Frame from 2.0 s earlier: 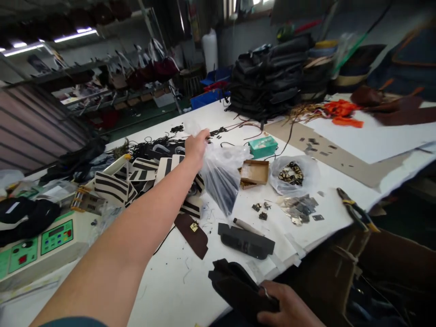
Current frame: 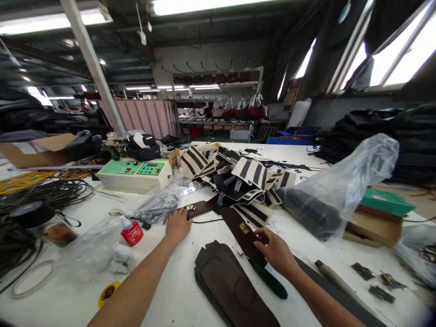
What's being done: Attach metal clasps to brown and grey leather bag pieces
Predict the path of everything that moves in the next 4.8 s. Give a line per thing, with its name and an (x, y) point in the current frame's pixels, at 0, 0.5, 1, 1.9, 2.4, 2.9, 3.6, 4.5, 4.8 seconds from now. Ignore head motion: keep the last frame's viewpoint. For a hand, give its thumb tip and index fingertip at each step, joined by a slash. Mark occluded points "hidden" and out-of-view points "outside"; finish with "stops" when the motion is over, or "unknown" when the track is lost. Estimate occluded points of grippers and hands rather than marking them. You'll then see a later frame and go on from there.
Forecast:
stack of brown leather pieces: (230, 287) (230, 287) (230, 287) (230, 287) (230, 287) (230, 287) (216, 279) (216, 272) (216, 272)
brown and grey leather piece with clasp: (194, 210) (197, 206) (186, 192) (220, 194) (220, 194) hidden hidden hidden hidden
brown and grey leather piece with clasp: (243, 233) (240, 225) (243, 234) (228, 236) (194, 210) (188, 201) stops
brown and grey leather piece with clasp: (337, 295) (337, 295) (337, 295) (337, 295) (337, 295) (337, 295) (336, 305) outside outside
left hand: (190, 219)/(187, 212) (193, 213)/(190, 209) (181, 192)/(180, 194) (214, 219)/(218, 224) (195, 208)/(191, 204) (222, 245)/(218, 219) (258, 326)/(252, 282) outside outside
right hand: (257, 240)/(255, 234) (254, 225)/(253, 222) (259, 229)/(256, 227) (261, 237)/(254, 234) (248, 240)/(245, 235) (252, 244)/(249, 242) outside outside unknown

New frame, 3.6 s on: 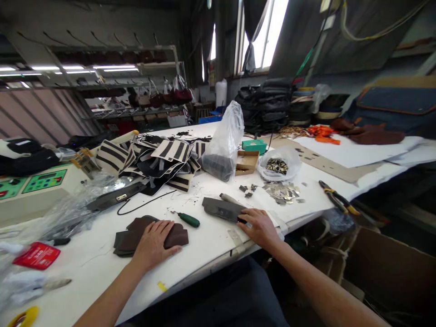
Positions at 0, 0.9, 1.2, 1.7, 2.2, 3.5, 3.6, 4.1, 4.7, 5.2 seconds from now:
brown and grey leather piece with clasp: (226, 210) (189, 250) (187, 252) (191, 266) (187, 273) (182, 256) (179, 260) (182, 263) (185, 267) (191, 271)
left hand: (179, 245)/(176, 224) (160, 273)/(161, 249) (173, 276)/(173, 268) (180, 291)/(191, 281) (176, 298)/(185, 290) (170, 261)/(177, 254) (170, 264)/(174, 259) (174, 264)/(177, 261) (178, 264)/(182, 263) (192, 263)/(191, 261)
right hand: (240, 223)/(237, 219) (216, 240)/(218, 250) (213, 262)/(209, 252) (219, 280)/(215, 274) (214, 282)/(208, 279) (179, 259)/(181, 246) (177, 260)/(177, 251) (181, 254)/(183, 256) (187, 255)/(191, 256) (198, 252)/(202, 258)

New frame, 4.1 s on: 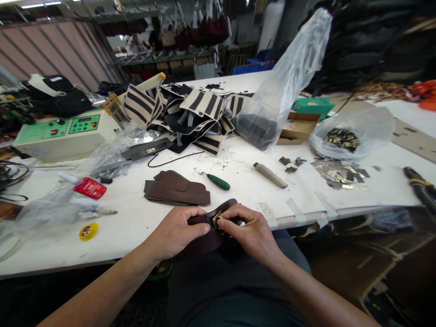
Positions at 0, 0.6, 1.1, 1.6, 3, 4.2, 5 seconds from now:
brown and grey leather piece with clasp: (213, 225) (218, 231) (230, 238) (236, 235) (233, 251) (231, 246) (226, 243)
left hand: (210, 227)/(212, 224) (215, 228)/(217, 227) (233, 233)/(229, 229) (226, 236)/(240, 237) (219, 257)/(227, 251) (221, 249)/(224, 247) (216, 249)/(222, 247)
right hand: (219, 220)/(220, 222) (225, 222)/(228, 224) (241, 224)/(244, 230) (245, 239)/(244, 227) (242, 255)/(235, 252) (237, 253)/(233, 254) (235, 251)/(229, 249)

